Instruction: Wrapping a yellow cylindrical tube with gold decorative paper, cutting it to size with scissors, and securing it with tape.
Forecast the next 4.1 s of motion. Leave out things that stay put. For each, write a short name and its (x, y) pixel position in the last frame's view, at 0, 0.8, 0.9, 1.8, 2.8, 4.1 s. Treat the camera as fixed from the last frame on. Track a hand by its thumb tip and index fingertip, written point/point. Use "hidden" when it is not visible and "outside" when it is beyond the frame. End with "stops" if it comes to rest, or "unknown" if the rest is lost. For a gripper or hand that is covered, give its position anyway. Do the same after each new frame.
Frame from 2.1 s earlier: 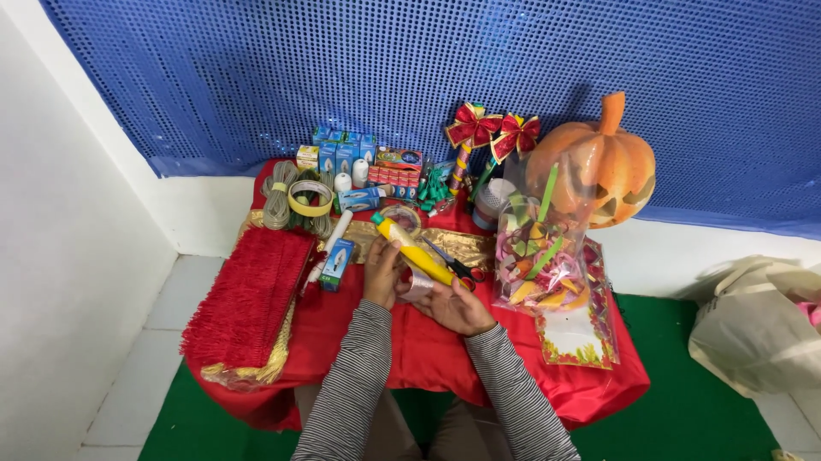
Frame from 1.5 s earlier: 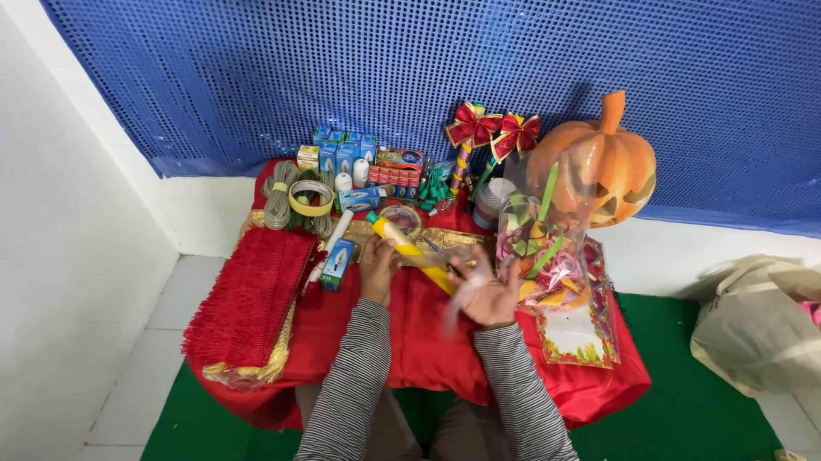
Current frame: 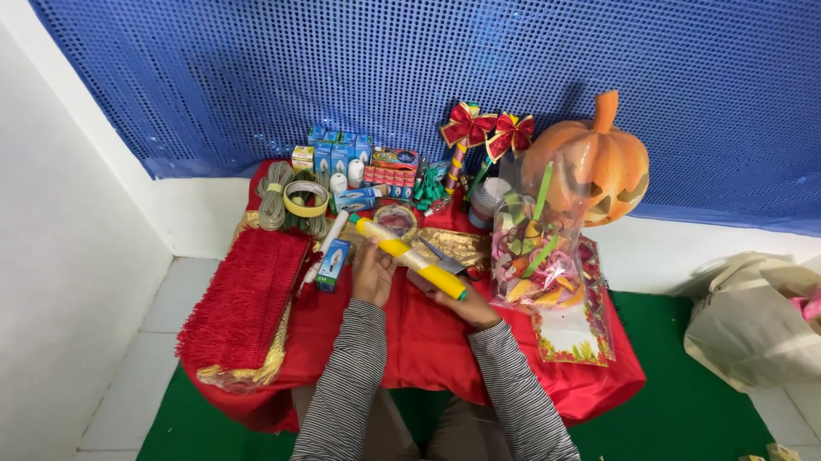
yellow tube with green ends: (408, 257) (431, 246) (432, 248) (419, 241) (406, 245) (407, 245)
pale gold ribbon strip: (413, 260) (446, 257) (447, 257) (437, 257) (433, 266) (448, 254)
left hand: (373, 237)/(374, 236) (399, 243)/(397, 248) (399, 244)/(394, 248) (385, 243)/(387, 244) (376, 243)/(377, 241) (373, 244)/(374, 246)
right hand: (425, 297)/(429, 280) (479, 254)/(464, 246) (478, 252)/(467, 243) (440, 272)/(435, 269) (441, 278)/(435, 277) (471, 269)/(467, 254)

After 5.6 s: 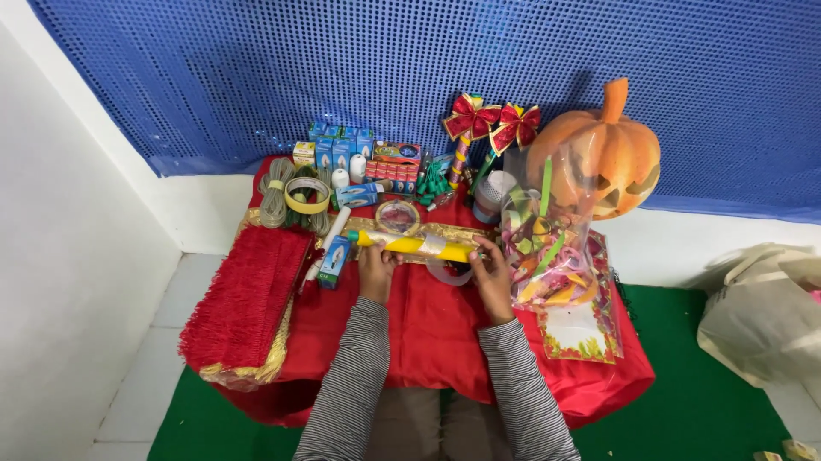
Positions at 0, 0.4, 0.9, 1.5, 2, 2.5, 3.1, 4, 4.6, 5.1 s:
yellow tube with green ends: (414, 246) (409, 247) (410, 246) (402, 251) (433, 300) (440, 318) (442, 324) (442, 334) stops
pale gold ribbon strip: (435, 252) (432, 254) (429, 254) (420, 261) (427, 319) (436, 313) (436, 315) (435, 320) (436, 324) (439, 327)
left hand: (383, 240)/(383, 242) (377, 240)/(378, 241) (375, 234)/(380, 238) (368, 234)/(374, 229) (426, 257)/(432, 257) (441, 280)/(444, 276) (443, 288)/(448, 279) (437, 275)/(439, 275) (438, 281)/(442, 277) (438, 283)/(441, 273)
right hand: (471, 252)/(474, 239) (460, 256)/(460, 245) (444, 271)/(450, 252) (432, 283)/(439, 268) (453, 259)/(453, 248) (455, 262)/(461, 252) (449, 268)/(448, 257) (448, 275)/(443, 264) stops

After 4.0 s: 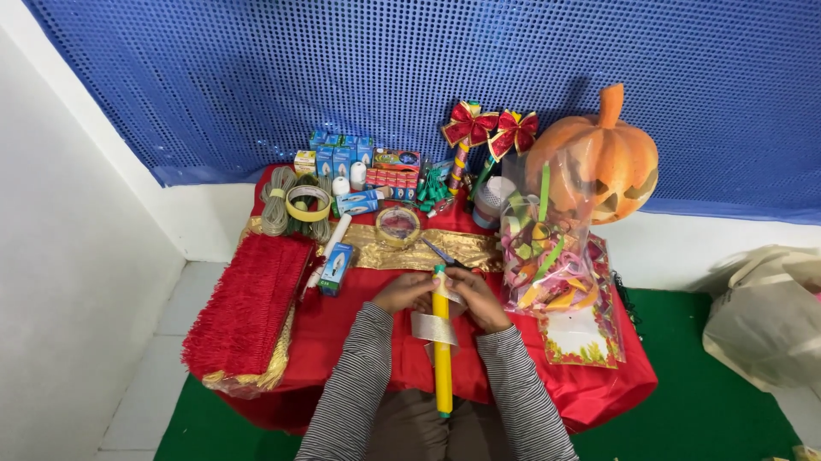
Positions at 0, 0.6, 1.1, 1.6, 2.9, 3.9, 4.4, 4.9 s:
yellow tube with green ends: (441, 339) (443, 342) (445, 341) (454, 335) (454, 322) (436, 289) (441, 282) (443, 295)
pale gold ribbon strip: (435, 325) (435, 329) (438, 332) (437, 327) (441, 338) (448, 294) (454, 282) (457, 282)
left hand: (436, 281)/(439, 281) (437, 286)/(441, 282) (437, 288)/(440, 278) (436, 286)/(440, 276) (434, 273)/(433, 264) (404, 256)/(398, 254) (403, 257)/(397, 251) (410, 257)/(412, 246)
right hand: (447, 280)/(442, 270) (445, 277)/(440, 270) (447, 275)/(440, 268) (448, 274)/(450, 275) (466, 260)/(444, 274) (455, 281)/(456, 283) (481, 266)/(478, 271) (488, 260)/(483, 267)

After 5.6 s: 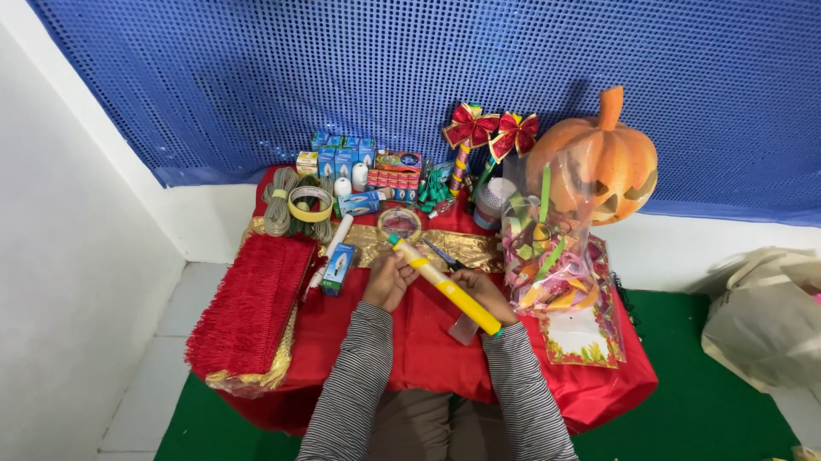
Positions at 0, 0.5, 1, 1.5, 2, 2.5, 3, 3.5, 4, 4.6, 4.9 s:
yellow tube with green ends: (444, 284) (440, 261) (433, 257) (429, 265) (427, 268) (429, 264) (419, 251) (420, 251) (419, 250) (426, 268) (428, 272)
pale gold ribbon strip: (445, 284) (448, 286) (456, 287) (451, 270) (446, 278) (447, 271) (444, 258) (446, 254) (445, 254) (443, 282) (436, 286)
left hand: (400, 250)/(403, 248) (388, 246)/(390, 243) (382, 243)/(380, 237) (387, 248)/(381, 239) (384, 249)/(379, 241) (378, 244)/(379, 242) (367, 244)/(368, 244) (370, 246)/(363, 240) (371, 248)/(362, 241) (395, 253)/(388, 240) (400, 255)/(397, 248)
right hand: (450, 284)/(448, 286) (444, 287)/(444, 288) (459, 299)/(442, 260) (479, 276)/(467, 249) (474, 281)/(458, 263) (467, 283)/(461, 270) (458, 286)/(453, 284) (479, 272)/(473, 266) (490, 263)/(477, 247) (492, 260)/(490, 256) (441, 284)/(440, 271)

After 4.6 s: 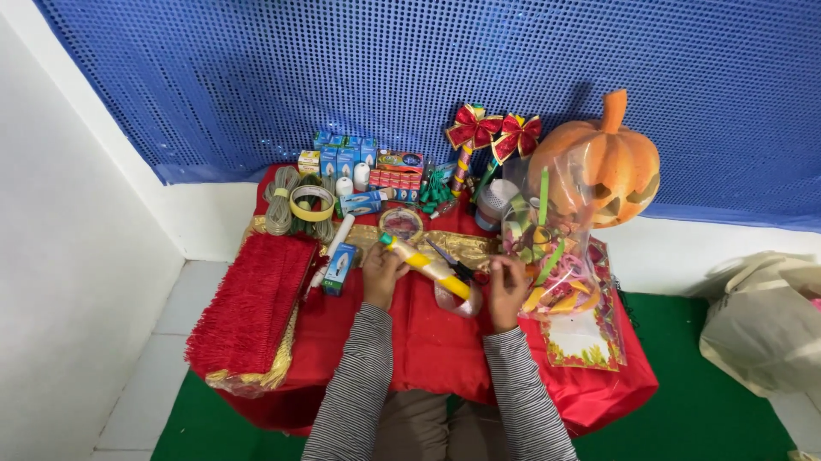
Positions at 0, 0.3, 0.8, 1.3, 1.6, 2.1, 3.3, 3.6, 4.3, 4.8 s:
yellow tube with green ends: (427, 268) (429, 271) (443, 291) (445, 298) (440, 309) (444, 307) (445, 307) (446, 310) stops
pale gold ribbon strip: (444, 282) (437, 285) (438, 309) (438, 313) (453, 333) (449, 323) (452, 327) (453, 328) stops
clear plastic bag of colorful ribbons: (549, 243) (549, 243) (549, 243) (549, 243) (549, 243) (549, 243) (551, 244) (549, 246) (541, 239) (569, 271)
left hand: (396, 252)/(390, 239) (402, 254)/(398, 247) (416, 257)/(414, 241) (417, 263)/(419, 243) (422, 267)/(427, 246) (426, 266)/(429, 243) (420, 265)/(420, 257) (424, 267)/(421, 261) (425, 267)/(424, 259) (423, 273)/(427, 264)
right hand: (493, 260)/(492, 256) (442, 284)/(441, 271) (450, 283)/(444, 290) (447, 282)/(439, 290) (438, 286)/(431, 297) (445, 280)/(434, 279) (613, 302)/(613, 294) (592, 291)/(614, 278) (537, 300)/(536, 283) (602, 327)/(608, 311)

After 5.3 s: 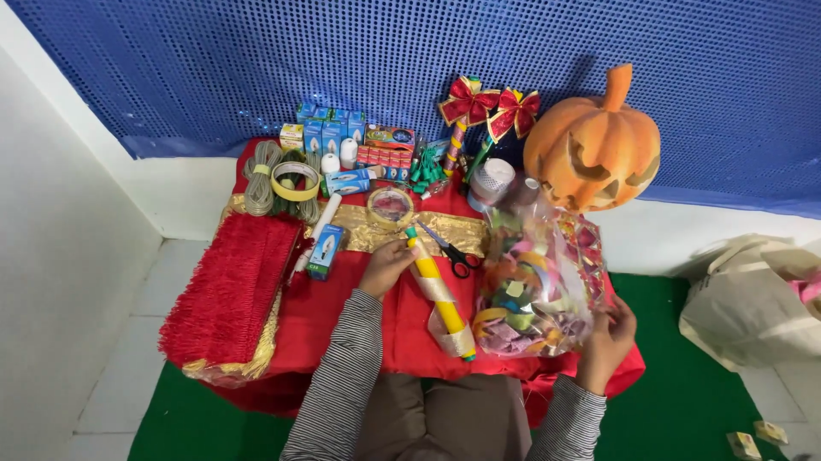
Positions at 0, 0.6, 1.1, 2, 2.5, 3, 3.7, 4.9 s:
right hand: (601, 313)/(613, 297) (546, 308)/(551, 296) (536, 302)/(539, 298) (532, 286)/(532, 284) (446, 240)/(444, 236) (439, 243)/(438, 241) (433, 240)/(434, 241) (423, 236)/(428, 240)

